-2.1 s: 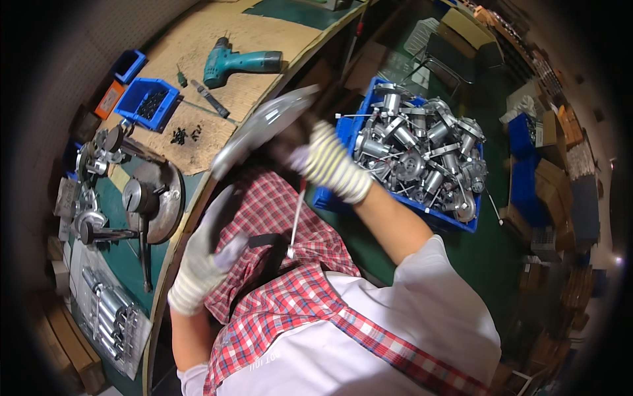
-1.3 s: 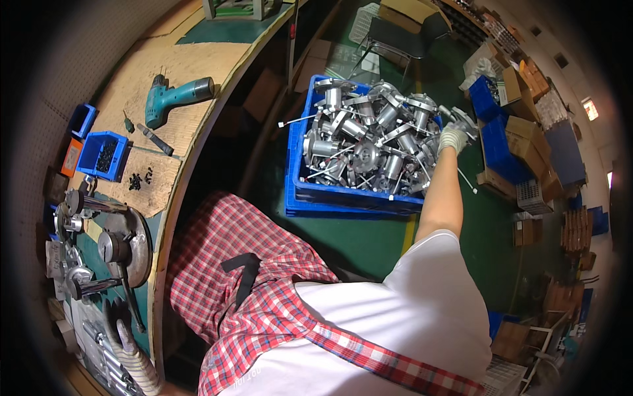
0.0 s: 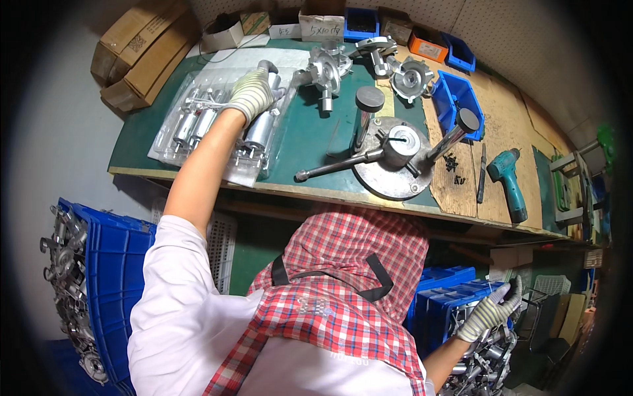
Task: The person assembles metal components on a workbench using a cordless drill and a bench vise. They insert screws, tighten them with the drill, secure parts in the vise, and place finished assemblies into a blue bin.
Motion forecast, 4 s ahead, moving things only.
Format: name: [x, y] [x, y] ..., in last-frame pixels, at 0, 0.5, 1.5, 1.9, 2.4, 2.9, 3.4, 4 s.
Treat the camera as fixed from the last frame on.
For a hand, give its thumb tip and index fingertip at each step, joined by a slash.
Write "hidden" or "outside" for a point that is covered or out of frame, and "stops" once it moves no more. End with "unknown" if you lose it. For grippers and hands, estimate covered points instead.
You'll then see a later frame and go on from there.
silver cylindrical motor with wires: [270, 82] [327, 94] [441, 263] [434, 254] [378, 249] [369, 214] [400, 235] hidden
round cast aluminium housing: [327, 67] [327, 67] [306, 56] [284, 215] [313, 228] [328, 226] [371, 255] [371, 244]
left hand: [282, 87]/[270, 68] [320, 92]/[317, 50] [285, 48]/[276, 29] [282, 163]/[312, 142] [309, 165]/[320, 201] [310, 170]/[323, 190] [374, 209]/[378, 196] [380, 279]/[391, 241]
right hand: [511, 285]/[519, 278] [398, 236]/[450, 199] [436, 275]/[456, 256] [451, 270]/[450, 243] [370, 269]/[394, 238] [370, 265]/[384, 233] [409, 239]/[386, 232] [384, 254]/[374, 250]

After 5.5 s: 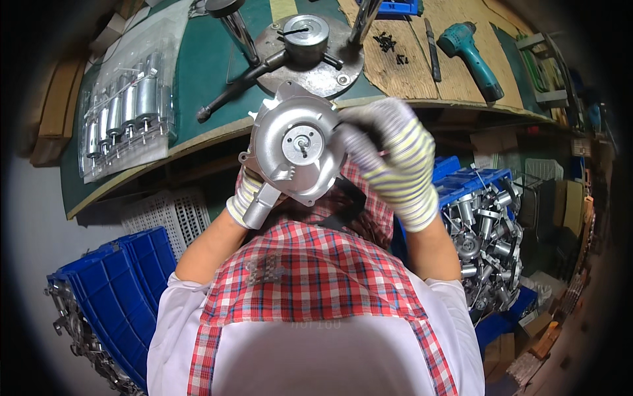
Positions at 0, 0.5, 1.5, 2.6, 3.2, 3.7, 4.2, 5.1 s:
round cast aluminium housing: [299, 145] [311, 149] [301, 139] [296, 145] [301, 139] [305, 134] [255, 168] [257, 178]
teal cordless drill: [467, 55] [467, 55] [467, 55] [467, 55] [467, 55] [467, 55] [467, 55] [379, 195]
small black screw: hidden [326, 145] hidden [307, 137] [315, 130] [289, 147] [267, 164] [266, 172]
small black screw: hidden hidden [304, 137] [288, 142] [296, 134] [303, 130] [249, 163] [253, 172]
small black screw: hidden hidden hidden hidden hidden [312, 144] [257, 180] [260, 184]
left hand: [304, 149]/[298, 114] [319, 156]/[315, 122] [297, 137]/[293, 110] [294, 155]/[278, 115] [304, 152]/[290, 112] [306, 146]/[295, 113] [243, 151]/[269, 141] [252, 171]/[259, 157]
right hand: [352, 122]/[358, 108] [340, 158]/[335, 136] [323, 142]/[327, 122] [395, 58]/[410, 56] [392, 58]/[394, 54] [317, 147]/[327, 135] [452, 53]/[476, 47] [373, 234]/[364, 218]

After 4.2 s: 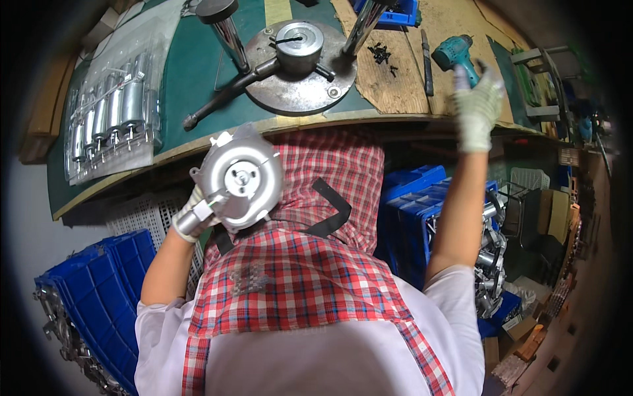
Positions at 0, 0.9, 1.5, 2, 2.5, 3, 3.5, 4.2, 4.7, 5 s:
round cast aluminium housing: [240, 179] [242, 185] [245, 190] [245, 189] [246, 187] [250, 189] [248, 188] [247, 186] [247, 186] [240, 183]
teal cordless drill: [459, 59] [345, 209] [330, 214] [332, 201] [326, 206] [327, 206] [324, 210] [318, 221] [332, 215] [365, 215]
small black screw: [234, 173] [239, 180] [242, 184] [242, 184] [245, 182] [248, 184] [246, 182] [245, 181] [245, 181] [236, 176]
left hand: [229, 162]/[255, 151] [237, 179]/[245, 165] [242, 183]/[241, 169] [246, 192]/[242, 169] [243, 187]/[241, 166] [241, 189]/[237, 169] [243, 189]/[239, 166] [229, 168]/[234, 161] [226, 165]/[234, 161] [235, 179]/[238, 155]
right hand: [447, 68]/[472, 63] [357, 248]/[348, 233] [347, 240]/[330, 222] [338, 239]/[325, 226] [336, 240]/[322, 226] [340, 243]/[324, 230] [334, 245]/[321, 230] [335, 244]/[325, 220] [346, 242]/[332, 232] [366, 253]/[364, 226]

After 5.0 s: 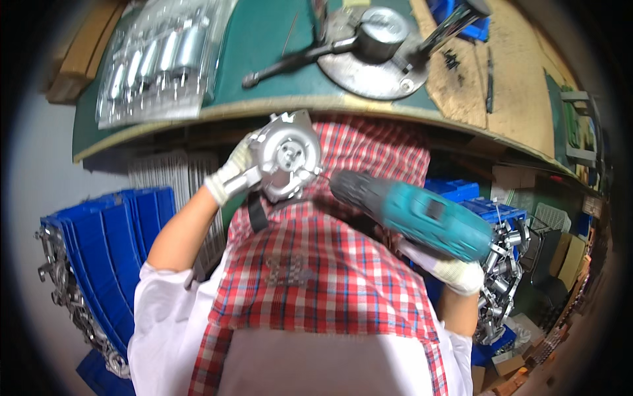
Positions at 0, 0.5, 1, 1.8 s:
round cast aluminium housing: [288, 155] outside outside outside
teal cordless drill: [420, 214] [558, 205] [534, 95] [540, 113]
left hand: [283, 150]/[289, 127] outside [359, 14]/[369, 1] [361, 25]/[363, 17]
right hand: [405, 253]/[410, 225] [523, 200]/[528, 182] [526, 104]/[541, 86] [426, 96]/[432, 99]

